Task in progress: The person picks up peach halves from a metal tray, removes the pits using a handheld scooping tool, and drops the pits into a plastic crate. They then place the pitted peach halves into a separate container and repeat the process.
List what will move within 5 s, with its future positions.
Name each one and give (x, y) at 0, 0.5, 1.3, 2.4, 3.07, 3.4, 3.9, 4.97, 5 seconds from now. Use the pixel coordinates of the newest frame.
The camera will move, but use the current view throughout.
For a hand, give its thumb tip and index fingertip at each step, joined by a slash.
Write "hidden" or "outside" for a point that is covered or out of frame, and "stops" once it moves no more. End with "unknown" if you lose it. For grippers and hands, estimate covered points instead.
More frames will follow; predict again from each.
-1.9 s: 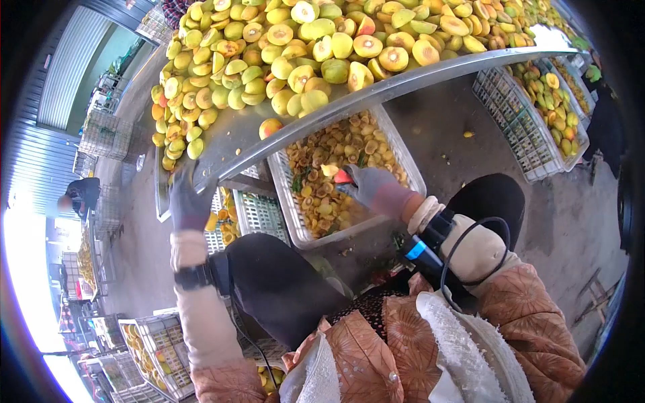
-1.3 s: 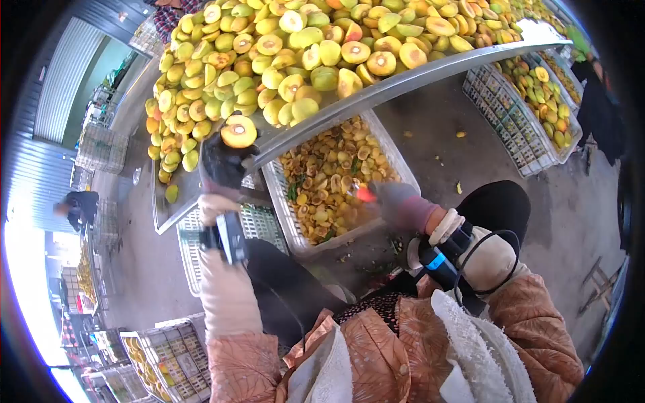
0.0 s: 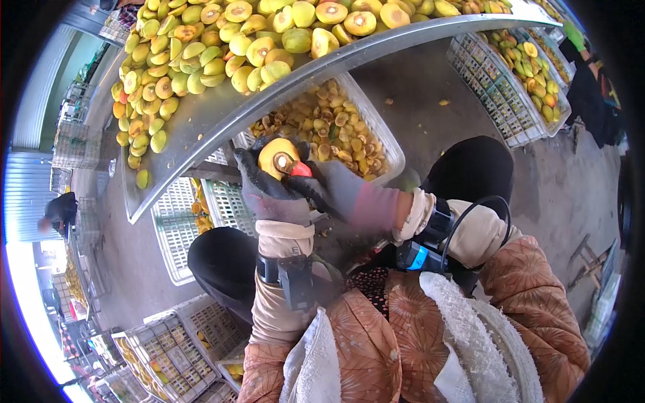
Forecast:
red-handled pitting scoop: (300, 169) (294, 179) (341, 177) (310, 189) (312, 174) (310, 182) (305, 181) (302, 204) (302, 204)
yellow peach half: hidden hidden hidden (271, 162) (285, 168) (291, 170) (289, 160) (293, 177) (293, 175)
left hand: (235, 153)/(268, 142) (223, 164)/(264, 148) (204, 101)/(210, 96) (258, 151)/(269, 136) (271, 159)/(281, 144) (249, 163)/(288, 151) (233, 152)/(271, 129) (261, 150)/(296, 159) (262, 148)/(295, 156)
right hand: (293, 180)/(290, 178) (291, 190)/(297, 196) (342, 188)/(360, 186) (309, 205)/(312, 193) (308, 187)/(317, 185) (305, 196)/(306, 196) (304, 172)/(315, 201) (311, 196)/(316, 228) (310, 197)/(316, 229)

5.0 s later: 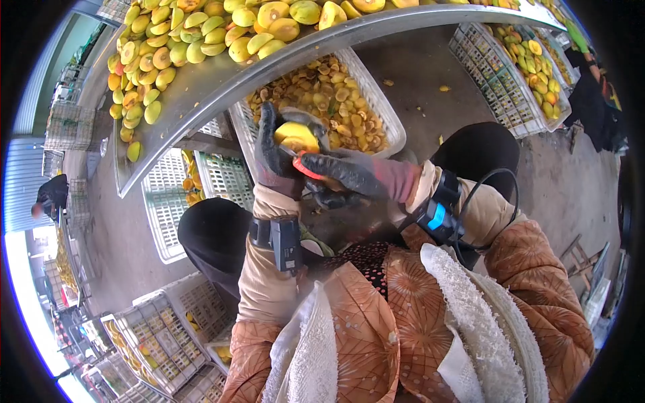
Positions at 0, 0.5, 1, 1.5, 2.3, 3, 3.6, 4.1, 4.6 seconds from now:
red-handled pitting scoop: (304, 166) (311, 152) (311, 119) (305, 119) (306, 131) (302, 138) (308, 148) (308, 119) (295, 126)
orange-fleshed peach half: hidden hidden (216, 51) (271, 108) (286, 112) (292, 122) hidden hidden hidden
pale yellow peach half: hidden hidden hidden hidden hidden hidden hidden (241, 23) (263, 109)
left hand: (265, 109)/(299, 117) (236, 51)/(219, 37) (236, 80)/(230, 65) (284, 115)/(268, 91) (245, 105)/(271, 94) (244, 104)/(275, 104) (168, 123)/(152, 125) (246, 31)/(242, 20) (221, 91)/(250, 88)
right hand: (314, 159)/(318, 195) (313, 163)/(332, 157) (315, 105)/(307, 144) (299, 130)/(307, 134) (301, 151)/(292, 148) (298, 134)/(311, 167) (303, 158)/(316, 170) (301, 127)/(307, 140) (294, 141)/(301, 131)

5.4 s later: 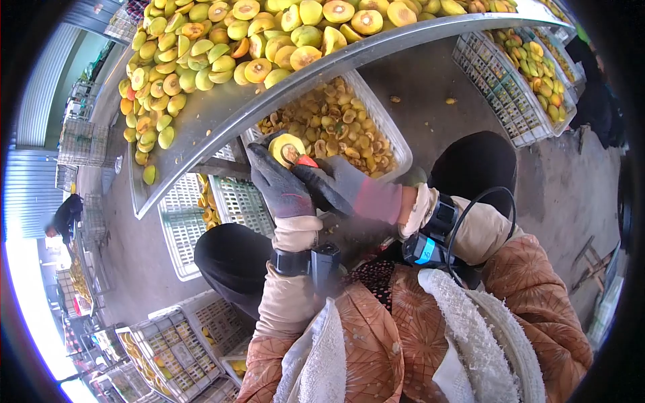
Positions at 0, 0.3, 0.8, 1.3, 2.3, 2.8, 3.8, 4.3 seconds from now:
red-handled pitting scoop: (306, 162) (306, 173) (303, 165) (302, 172) (307, 174) (290, 200) (317, 139) (308, 161)
pale yellow peach half: (286, 150) (286, 162) (276, 160) (280, 163) (294, 158) (282, 163) hidden hidden
orange-fleshed peach half: (258, 71) (258, 71) (258, 71) (258, 71) (258, 71) (258, 71) (238, 101) (281, 155)
left hand: (246, 149)/(274, 135) (239, 151)/(275, 142) (233, 159)/(262, 139) (231, 160)/(268, 145) (256, 140)/(276, 138) (253, 147)/(279, 135) (236, 102)/(238, 92) (240, 143)/(268, 132)
right hand: (297, 173)/(296, 180) (295, 185)/(302, 189) (296, 178)/(302, 170) (293, 185)/(294, 182) (299, 178)/(310, 201) (296, 190)/(298, 212) (311, 147)/(314, 153) (303, 173)/(309, 171)

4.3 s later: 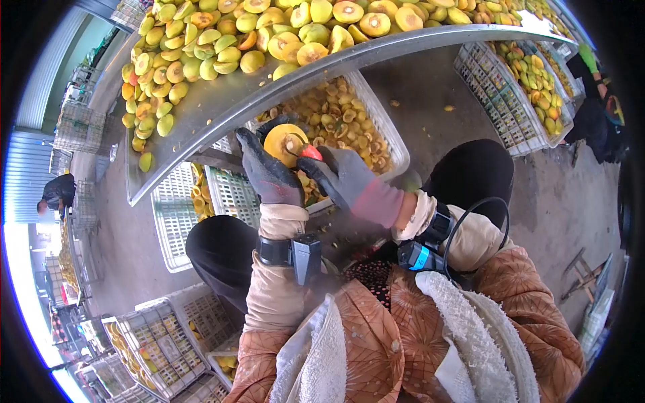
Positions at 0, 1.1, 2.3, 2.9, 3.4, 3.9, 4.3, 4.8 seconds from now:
red-handled pitting scoop: (310, 153) (309, 164) (318, 141) (312, 153) (311, 163) (302, 170) (321, 146) (322, 137)
yellow peach half: (252, 61) (252, 61) hidden (287, 144) (295, 148) (292, 150) (213, 163) hidden
green-skinned peach half: (285, 72) (285, 72) (285, 72) (285, 72) (285, 72) (285, 72) (285, 72) (276, 87)
left hand: (245, 130)/(273, 121) (247, 130)/(282, 131) (257, 68)/(246, 59) (240, 127)/(273, 114) (261, 120)/(271, 124) (253, 128)/(277, 128) (191, 144)/(204, 145) (296, 66)/(276, 64)
right hand: (306, 164)/(311, 163) (302, 164)/(306, 189) (311, 147)/(313, 158) (311, 171)/(314, 162) (303, 174)/(313, 181) (302, 170)/(302, 193) (319, 147)/(319, 178) (318, 137)/(319, 168)

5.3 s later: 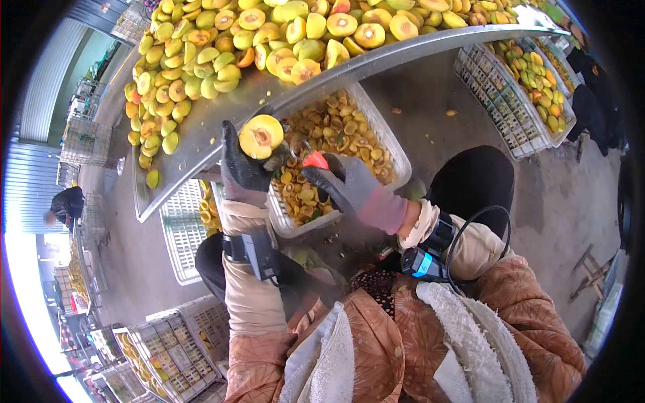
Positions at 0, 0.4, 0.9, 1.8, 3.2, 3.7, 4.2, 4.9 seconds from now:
red-handled pitting scoop: (315, 161) (309, 171) (313, 185) (304, 196) (328, 176) (306, 175) (305, 178) (302, 189)
green-skinned peach half: (260, 136) (290, 163) (293, 169) (286, 183) hidden hidden hidden hidden
yellow-green peach half: hidden hidden hidden hidden (232, 94) (272, 163) (285, 165) (288, 171)
left hand: (241, 134)/(264, 121) (280, 153)/(280, 139) (303, 154)/(308, 158) (238, 164)/(283, 159) (238, 93)/(228, 90) (269, 157)/(256, 139) (240, 156)/(268, 141) (257, 153)/(281, 152)
right hand: (311, 173)/(318, 177) (312, 183)/(320, 172) (311, 194)/(323, 193) (301, 208)/(314, 226) (320, 182)/(333, 180) (300, 189)/(308, 187) (300, 188)/(304, 192) (297, 197)/(297, 208)

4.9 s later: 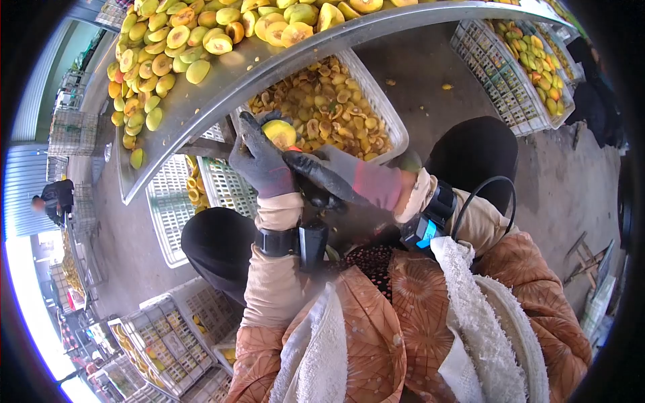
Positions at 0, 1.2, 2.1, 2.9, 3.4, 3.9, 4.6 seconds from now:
red-handled pitting scoop: (293, 151) (324, 145) (300, 131) (309, 141) (305, 151) (305, 164) (291, 184)
yellow-green peach half: (278, 134) (191, 172) hidden hidden hidden hidden hidden
large yellow peach half: hidden hidden (202, 104) (280, 132) (285, 136) (291, 137) (218, 165)
left hand: (243, 114)/(270, 114) (157, 169)/(177, 156) (159, 111)/(200, 91) (278, 116)/(272, 109) (234, 124)/(269, 111) (260, 112)/(295, 113) (234, 166)/(226, 154)
right hand: (288, 159)/(288, 174) (320, 160)/(343, 157) (297, 147)/(304, 144) (299, 154)/(304, 152) (297, 164)/(306, 182) (306, 154)/(310, 182) (293, 195)/(301, 196)

